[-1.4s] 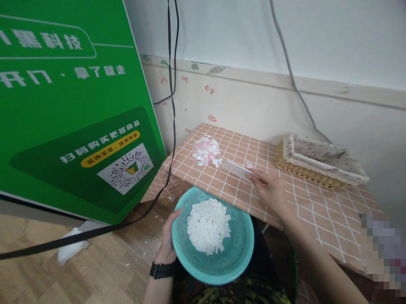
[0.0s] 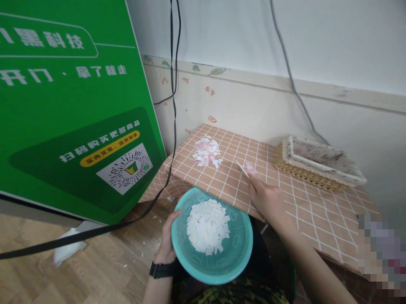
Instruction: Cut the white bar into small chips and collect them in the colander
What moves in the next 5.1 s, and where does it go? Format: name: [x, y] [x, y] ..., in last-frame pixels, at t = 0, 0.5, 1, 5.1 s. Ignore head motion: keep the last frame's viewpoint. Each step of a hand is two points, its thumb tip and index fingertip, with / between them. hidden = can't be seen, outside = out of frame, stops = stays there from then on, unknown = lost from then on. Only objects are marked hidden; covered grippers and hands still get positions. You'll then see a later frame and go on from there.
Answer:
white folded paper scraper: [244, 171] [236, 175] [218, 177] [239, 158]
right hand: [253, 184]/[248, 174] [247, 188]/[243, 179] [228, 195]/[221, 185] [246, 150]/[242, 154]

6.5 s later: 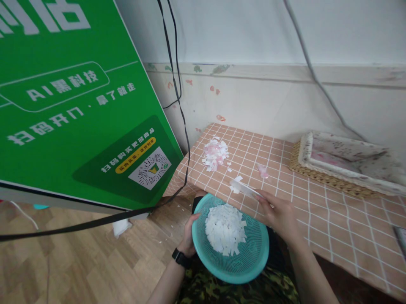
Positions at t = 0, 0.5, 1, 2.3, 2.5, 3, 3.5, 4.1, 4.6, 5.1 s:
white folded paper scraper: [246, 190] [249, 190] [244, 205] [243, 204] [245, 187] [243, 174] [241, 174] [238, 175] [233, 175] [228, 178]
right hand: [259, 199]/[255, 192] [260, 204]/[256, 195] [259, 211]/[252, 204] [259, 212]/[252, 204] [259, 195]/[255, 189] [254, 181]/[251, 176] [251, 179]/[248, 174] [249, 180]/[245, 175] [243, 179]/[239, 174] [238, 182]/[233, 178]

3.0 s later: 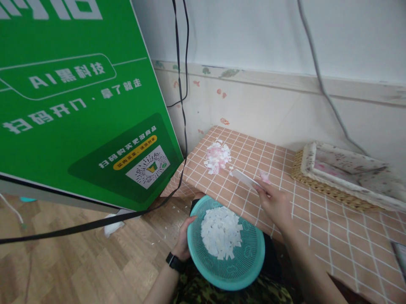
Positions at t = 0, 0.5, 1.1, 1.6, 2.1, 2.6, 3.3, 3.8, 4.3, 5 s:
white folded paper scraper: [247, 180] [244, 179] [241, 180] [236, 180] [231, 182] [237, 180] [236, 179] [236, 179] [238, 180] [232, 182]
right hand: [258, 187]/[254, 182] [255, 185]/[251, 180] [252, 186]/[248, 180] [247, 185]/[242, 179] [242, 188]/[237, 183] [248, 185]/[243, 180] [247, 184]/[244, 179] [246, 182]/[242, 177] [248, 182]/[245, 177] [243, 183]/[239, 179]

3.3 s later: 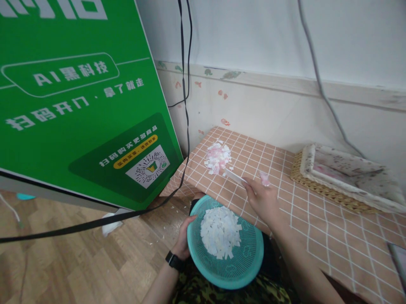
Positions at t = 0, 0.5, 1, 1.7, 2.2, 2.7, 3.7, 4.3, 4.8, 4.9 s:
white folded paper scraper: [237, 179] [236, 179] [239, 180] [233, 182] [241, 178] [240, 178] [240, 166] [244, 169] stops
right hand: [248, 184]/[244, 180] [246, 182]/[242, 178] [249, 182]/[246, 178] [244, 183]/[239, 179] [250, 181]/[247, 176] [247, 183]/[245, 177] [250, 172]/[247, 167] [254, 166]/[249, 164] [257, 169]/[252, 167] [257, 169]/[252, 167]

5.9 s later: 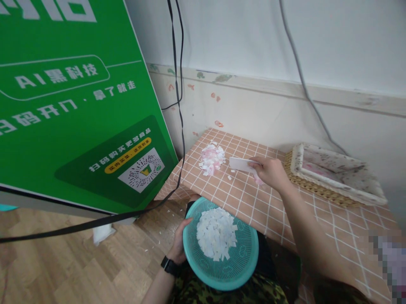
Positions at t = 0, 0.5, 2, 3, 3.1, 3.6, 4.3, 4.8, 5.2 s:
white folded paper scraper: [243, 165] [246, 171] [247, 171] [245, 170] [245, 170] [248, 163] [246, 186] stops
right hand: [254, 163]/[250, 161] [256, 166]/[252, 164] [256, 166]/[251, 164] [254, 166]/[251, 163] [253, 166]/[250, 163] [261, 155]/[257, 156] [236, 170]/[231, 168] stops

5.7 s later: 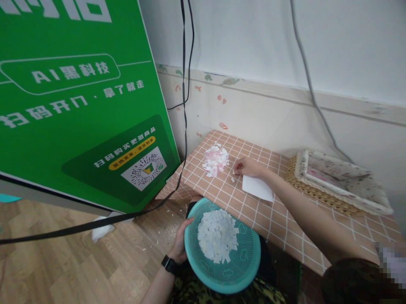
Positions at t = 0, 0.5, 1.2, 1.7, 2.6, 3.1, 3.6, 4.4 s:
teal plastic colander: [222, 247] [223, 247] [222, 247] [223, 247] [222, 248] [228, 252] [233, 251] [233, 251]
left hand: [195, 220]/[199, 222] [195, 219]/[200, 222] [195, 220]/[199, 221] [194, 219]/[199, 222] [195, 219]/[202, 222] [204, 230]/[205, 225] [228, 191]/[229, 184] [241, 165]/[239, 171]

